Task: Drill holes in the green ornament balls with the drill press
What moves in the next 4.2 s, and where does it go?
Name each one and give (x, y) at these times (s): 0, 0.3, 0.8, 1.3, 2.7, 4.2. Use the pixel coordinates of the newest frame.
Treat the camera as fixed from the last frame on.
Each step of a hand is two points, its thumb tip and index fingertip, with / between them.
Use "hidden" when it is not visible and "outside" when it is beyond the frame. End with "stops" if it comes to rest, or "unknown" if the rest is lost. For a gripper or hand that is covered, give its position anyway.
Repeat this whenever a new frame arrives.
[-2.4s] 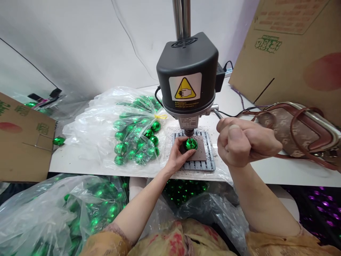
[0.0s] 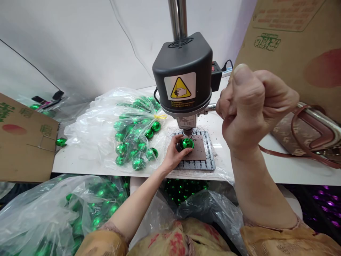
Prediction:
green ornament ball: (152, 154) (152, 154) (152, 154) (152, 154) (152, 154) (190, 142)
left hand: (192, 147)/(186, 136) (197, 148)/(190, 137) (196, 149)/(190, 138) (196, 148)/(187, 139) (183, 189)/(184, 179) (193, 149)/(187, 138)
right hand: (235, 70)/(238, 110) (236, 71)/(240, 112) (231, 108)/(240, 136) (223, 127)/(243, 146) (238, 62)/(237, 104) (236, 71)/(240, 110)

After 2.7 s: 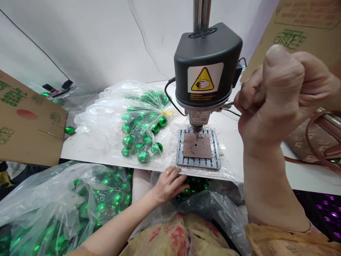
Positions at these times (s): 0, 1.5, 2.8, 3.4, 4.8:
green ornament ball: (157, 149) (198, 139) (199, 140) (199, 140) hidden
green ornament ball: (163, 122) (163, 122) (163, 122) (163, 122) (173, 123)
left hand: (186, 185)/(188, 175) (199, 146)/(194, 135) (201, 147)/(193, 136) (201, 146)/(193, 136) (175, 122)/(171, 117)
right hand: (273, 52)/(262, 100) (269, 63)/(264, 107) (240, 124)/(258, 145) (251, 101)/(258, 131) (267, 71)/(261, 116)

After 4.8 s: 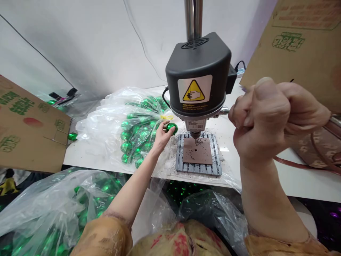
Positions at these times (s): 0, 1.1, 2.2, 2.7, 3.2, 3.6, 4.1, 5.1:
drill press feed lever: (226, 112) (230, 111) (229, 110) (228, 111) (229, 115) (228, 117) (229, 119) (225, 113)
green ornament ball: (172, 129) (197, 145) (198, 146) (198, 147) (198, 147) (197, 146) (197, 147) hidden
left hand: (175, 127)/(170, 122) (198, 150)/(190, 140) (200, 153)/(192, 141) (201, 152)/(193, 141) (201, 152)/(194, 142) (201, 153)/(193, 142) (201, 152)/(193, 142) (158, 135)/(161, 133)
right hand: (258, 83)/(256, 126) (257, 91)/(264, 130) (261, 39)/(253, 94) (256, 70)/(258, 117) (244, 121)/(258, 148) (239, 133)/(254, 154) (233, 139)/(255, 158) (265, 70)/(260, 118)

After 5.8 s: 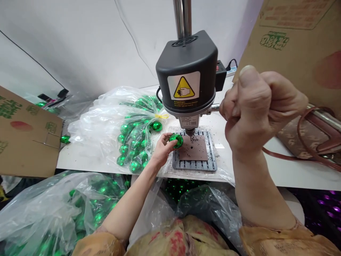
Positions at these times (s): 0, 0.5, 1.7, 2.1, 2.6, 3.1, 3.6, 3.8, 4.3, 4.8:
drill press feed lever: (217, 108) (219, 108) (218, 106) (219, 111) (219, 115) (215, 108) (214, 109) (215, 108) (217, 108) (218, 107)
green ornament ball: (176, 141) (187, 145) (194, 143) (192, 144) (192, 144) (186, 180) hidden hidden hidden hidden
green ornament ball: hidden (154, 144) (154, 144) (154, 144) (154, 144) (154, 144) (152, 144) (158, 141) (176, 143) (187, 143)
left hand: (178, 140)/(173, 134) (188, 150)/(187, 136) (198, 150)/(190, 139) (198, 151)/(190, 140) (198, 151)/(190, 140) (195, 190)/(190, 175) (158, 148)/(164, 142) (164, 143)/(165, 137) (173, 137)/(175, 136) (190, 148)/(183, 137)
right hand: (243, 73)/(245, 115) (242, 74)/(244, 115) (242, 87)/(248, 124) (234, 117)/(245, 141) (223, 134)/(239, 151) (246, 42)/(245, 96) (248, 55)/(240, 104) (245, 54)/(243, 101) (247, 57)/(245, 103) (244, 58)/(246, 105)

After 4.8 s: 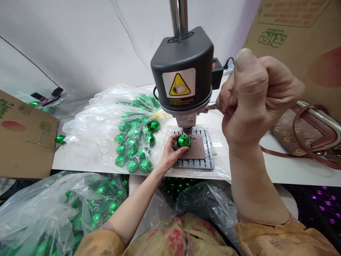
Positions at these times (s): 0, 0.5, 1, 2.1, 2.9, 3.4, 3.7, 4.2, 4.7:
drill press feed lever: (214, 105) (214, 104) (214, 108) (216, 116) (212, 105) stops
green ornament ball: (151, 140) (151, 140) (151, 140) (151, 140) (151, 140) (152, 138) (177, 140) (186, 142) (190, 143)
left hand: (188, 147)/(181, 136) (196, 150)/(189, 136) (196, 150)/(188, 137) (195, 150)/(187, 137) (188, 200)/(187, 181) (157, 139)/(158, 135) (179, 138)/(176, 133) (190, 148)/(184, 134) (194, 148)/(187, 137)
right hand: (240, 55)/(242, 103) (238, 59)/(245, 105) (234, 108)/(244, 137) (216, 140)/(234, 152) (238, 47)/(237, 95) (242, 46)/(238, 96) (242, 45)/(237, 95) (241, 49)/(241, 96) (238, 51)/(240, 96)

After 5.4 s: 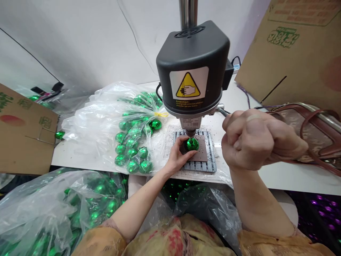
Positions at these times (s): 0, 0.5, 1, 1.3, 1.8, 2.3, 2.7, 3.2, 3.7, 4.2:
drill press feed lever: (223, 112) (223, 116) (222, 113) (221, 110) (219, 112) (218, 113) (218, 115) (217, 118) stops
green ornament ball: (192, 144) (191, 145) (191, 145) (183, 184) hidden hidden hidden hidden hidden hidden
green ornament ball: (156, 125) (156, 125) (156, 125) (156, 125) (153, 124) (181, 143) (187, 146) stops
left hand: (196, 151)/(189, 139) (197, 151)/(189, 140) (197, 151)/(189, 140) (193, 185)/(187, 174) (156, 129)/(162, 126) (182, 141)/(182, 133) (193, 148)/(190, 137) (196, 151)/(191, 138) stops
right hand: (244, 125)/(254, 147) (230, 135)/(247, 153) unknown

